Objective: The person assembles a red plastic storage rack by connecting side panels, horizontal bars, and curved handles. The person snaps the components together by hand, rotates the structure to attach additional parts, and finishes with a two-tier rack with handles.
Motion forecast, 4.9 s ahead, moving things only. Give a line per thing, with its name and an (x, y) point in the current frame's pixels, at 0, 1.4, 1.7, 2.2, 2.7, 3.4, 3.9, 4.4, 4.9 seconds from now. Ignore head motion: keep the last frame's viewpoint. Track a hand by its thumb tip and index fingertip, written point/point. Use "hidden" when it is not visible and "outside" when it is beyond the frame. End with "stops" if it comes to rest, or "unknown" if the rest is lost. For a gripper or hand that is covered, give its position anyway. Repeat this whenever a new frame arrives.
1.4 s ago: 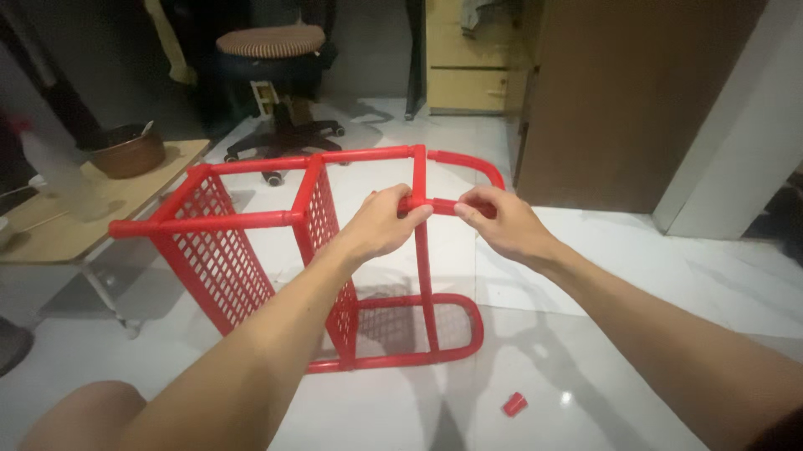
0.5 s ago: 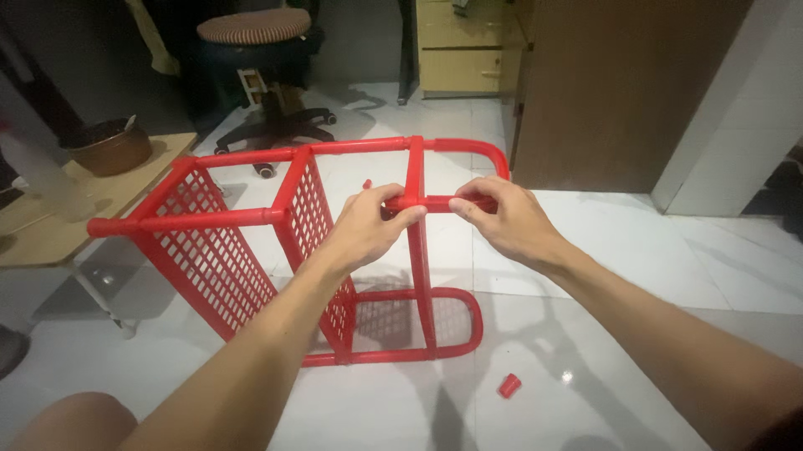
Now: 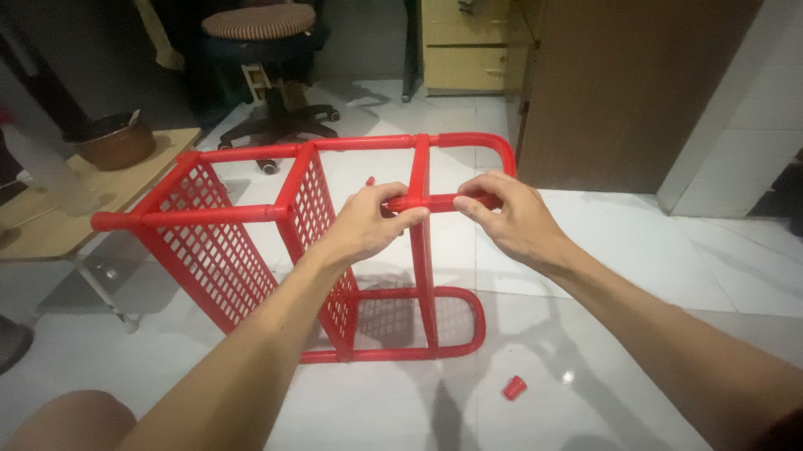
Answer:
red curved handle: (506, 153) (512, 194) (511, 197) (516, 200) (531, 203) (532, 205) (534, 207) (536, 209) (536, 199)
left hand: (427, 215)/(418, 205) (423, 192)/(421, 207) (433, 180)/(426, 167) (443, 183)/(432, 175) (323, 168)/(286, 141) (317, 156)/(299, 170) (326, 150)/(308, 170) (328, 153)/(304, 172) (326, 166)/(308, 182)
right hand: (459, 202)/(461, 202) (499, 158)/(488, 167) (496, 162)/(483, 165) (498, 167)/(483, 173) (505, 165)/(492, 172) (505, 163)/(493, 166) (505, 164)/(495, 166) (503, 166)/(490, 166) (517, 155)/(503, 171)

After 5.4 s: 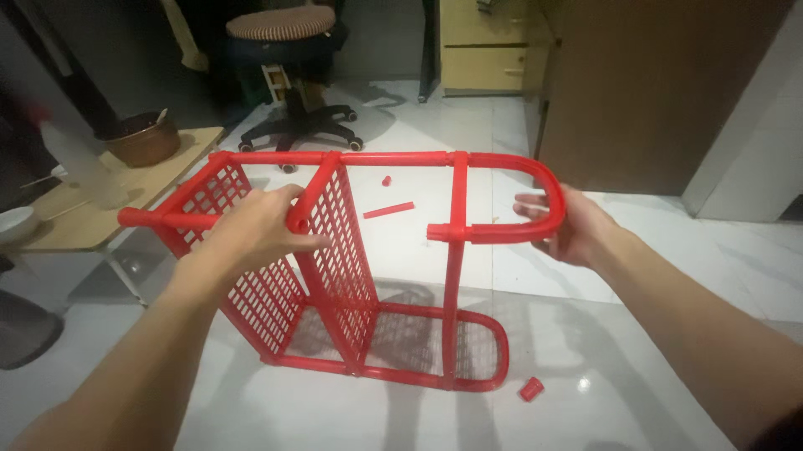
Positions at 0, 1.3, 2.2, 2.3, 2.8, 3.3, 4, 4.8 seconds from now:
red plastic storage rack: (336, 257) (408, 239) (370, 253) (369, 251) (382, 243) (380, 243) (338, 237) (345, 235)
red curved handle: (555, 195) (560, 117) (358, 83) (331, 87) (311, 95) (300, 100) (193, 132) (212, 132)
small red end cap: (531, 390) (549, 430) (463, 224) (455, 222) (489, 199) (522, 175) (460, 228) (467, 223)
left hand: (330, 244)/(304, 202) (386, 229)/(358, 237) (405, 173)/(405, 167) (410, 161)/(404, 151) (378, 190)/(379, 192) (382, 190)/(365, 224) (399, 200)/(394, 195) (417, 200)/(413, 190)
right hand: (551, 182)/(518, 201) (548, 440)/(540, 425) (451, 220)/(446, 227) (456, 205)/(448, 216) (496, 179)/(484, 189) (539, 165)/(518, 174) (459, 234)/(461, 216) (461, 213)/(458, 227)

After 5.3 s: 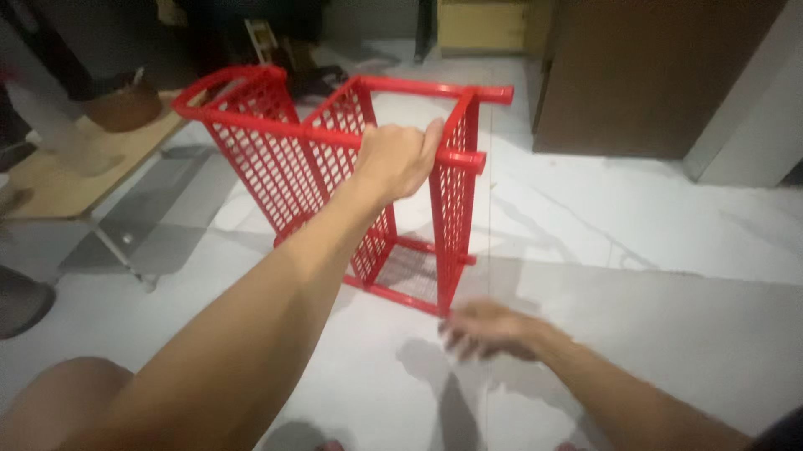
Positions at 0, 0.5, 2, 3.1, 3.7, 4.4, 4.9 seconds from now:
red plastic storage rack: (351, 188) (346, 191) (330, 249) (352, 276) (340, 287) (335, 291) (334, 274)
red curved handle: (207, 83) (214, 84) (148, 208) (192, 292) (186, 278) (180, 278) (187, 269)
small red end cap: (470, 160) (474, 166) (414, 381) hidden hidden hidden hidden
small red end cap: hidden hidden (466, 216) (424, 311) (490, 269) (522, 223) (506, 193)
left hand: (438, 127)/(421, 156) (464, 155)/(432, 152) (408, 282)/(403, 270) (471, 258)/(443, 257) (443, 278)/(440, 255) (436, 280)/(435, 260) (433, 257)/(427, 246)
right hand: (451, 329)/(446, 336) outside/(481, 450) (459, 206)/(459, 213) (407, 326)/(417, 305) (493, 262)/(483, 277) (509, 229)/(517, 222) (490, 195)/(500, 192)

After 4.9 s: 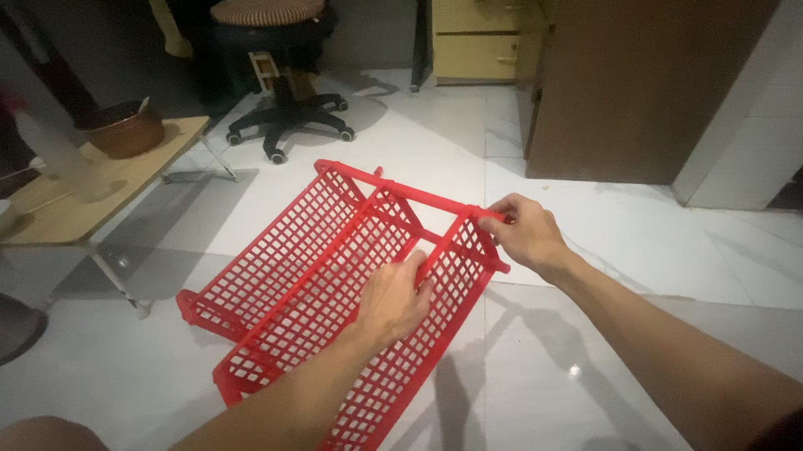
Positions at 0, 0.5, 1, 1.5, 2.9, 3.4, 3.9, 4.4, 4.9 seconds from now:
red plastic storage rack: (333, 301) (317, 288) (315, 279) (308, 274) (336, 315) (354, 306) (369, 308) (362, 272) (368, 268)
red curved handle: (186, 301) (170, 306) (170, 297) (155, 301) (222, 249) (254, 236) (271, 233) (263, 233) (221, 265)
small red end cap: (499, 218) (471, 212) (459, 211) (454, 207) (489, 308) (501, 347) (514, 373) hidden hidden
left hand: (431, 282)/(424, 271) (405, 278)/(394, 260) (399, 278)/(386, 264) (389, 274)/(376, 264) (406, 333)/(401, 318) (398, 270)/(383, 245) (391, 276)/(389, 272) (361, 220)/(368, 208) (351, 202)/(353, 180)
right hand: (484, 221)/(493, 217) (456, 210)/(464, 219) (453, 199)/(450, 212) (438, 203)/(444, 215) (467, 281)/(465, 292) (470, 306)/(471, 321) (471, 316)/(481, 334) (458, 242)/(470, 247) (461, 198)/(455, 169)

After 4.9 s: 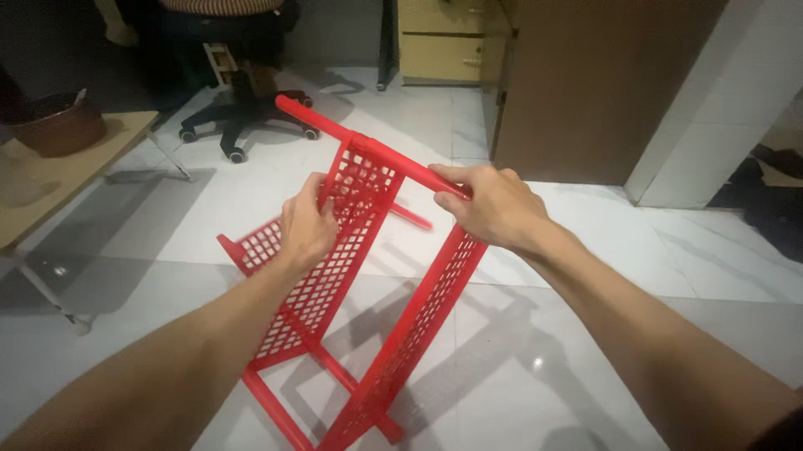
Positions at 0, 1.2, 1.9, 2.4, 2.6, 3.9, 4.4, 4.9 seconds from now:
red plastic storage rack: (345, 269) (349, 282) (353, 288) (352, 304) (363, 298) (403, 332) (409, 339) (407, 339)
red curved handle: (225, 242) (225, 242) (225, 242) (225, 242) (225, 242) (225, 242) (212, 339) (170, 357)
small red end cap: hidden hidden hidden hidden (540, 269) (552, 265) (553, 267) (531, 250)
left hand: (326, 202)/(329, 179) (340, 216)/(345, 193) (352, 228)/(352, 202) (363, 231)/(359, 204) (356, 268)/(358, 248) (381, 336)/(371, 329) (282, 335)/(278, 326) (281, 353)/(289, 331)
right hand: (442, 198)/(434, 169) (455, 215)/(449, 194) (457, 217)/(451, 194) (461, 216)/(459, 196) (488, 230)/(489, 211) (370, 395)/(394, 372) outside/(377, 396) (373, 396)/(402, 359)

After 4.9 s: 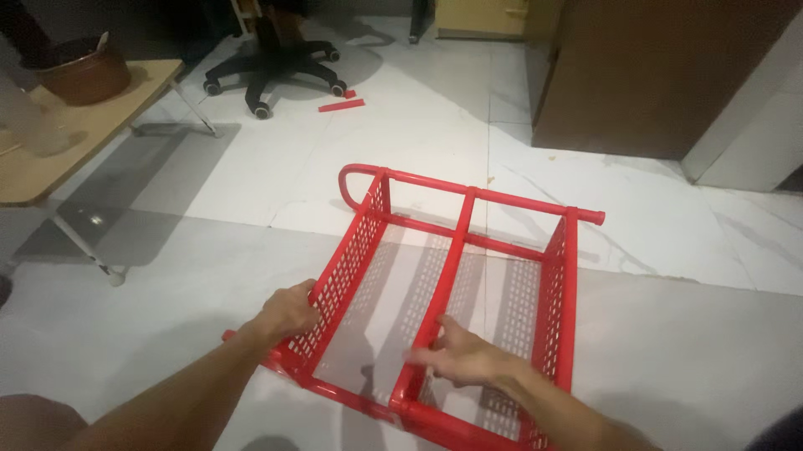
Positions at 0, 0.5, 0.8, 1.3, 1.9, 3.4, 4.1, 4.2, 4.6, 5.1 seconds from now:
red plastic storage rack: (439, 304) (448, 306) (447, 278) (476, 203) (469, 224) (478, 223) (468, 205) (467, 204) (464, 210) (457, 216)
red curved handle: (230, 337) (202, 350) (174, 342) (210, 276) (265, 299) (266, 284) (258, 311) (253, 313) (245, 315) hidden
small red end cap: (593, 217) (598, 222) (601, 187) (693, 86) (662, 83) (739, 131) (723, 116) (718, 112) (723, 124) (728, 160)
left hand: (311, 312)/(318, 289) (306, 315)/(320, 296) (301, 294)/(313, 271) (345, 264)/(330, 226) (364, 289)/(350, 271) (357, 301)/(346, 282) (338, 175)/(299, 164) (315, 166)/(279, 170) (403, 141)/(376, 85) (518, 172)/(498, 114)
right hand: (408, 361)/(435, 324) (413, 354)/(437, 320) (419, 331)/(449, 288) (447, 296)/(476, 237) (452, 319)/(473, 266) (458, 280)/(464, 272) (456, 272)/(460, 269) (453, 266)/(458, 262) (453, 272)/(456, 258) (449, 279)/(452, 265)

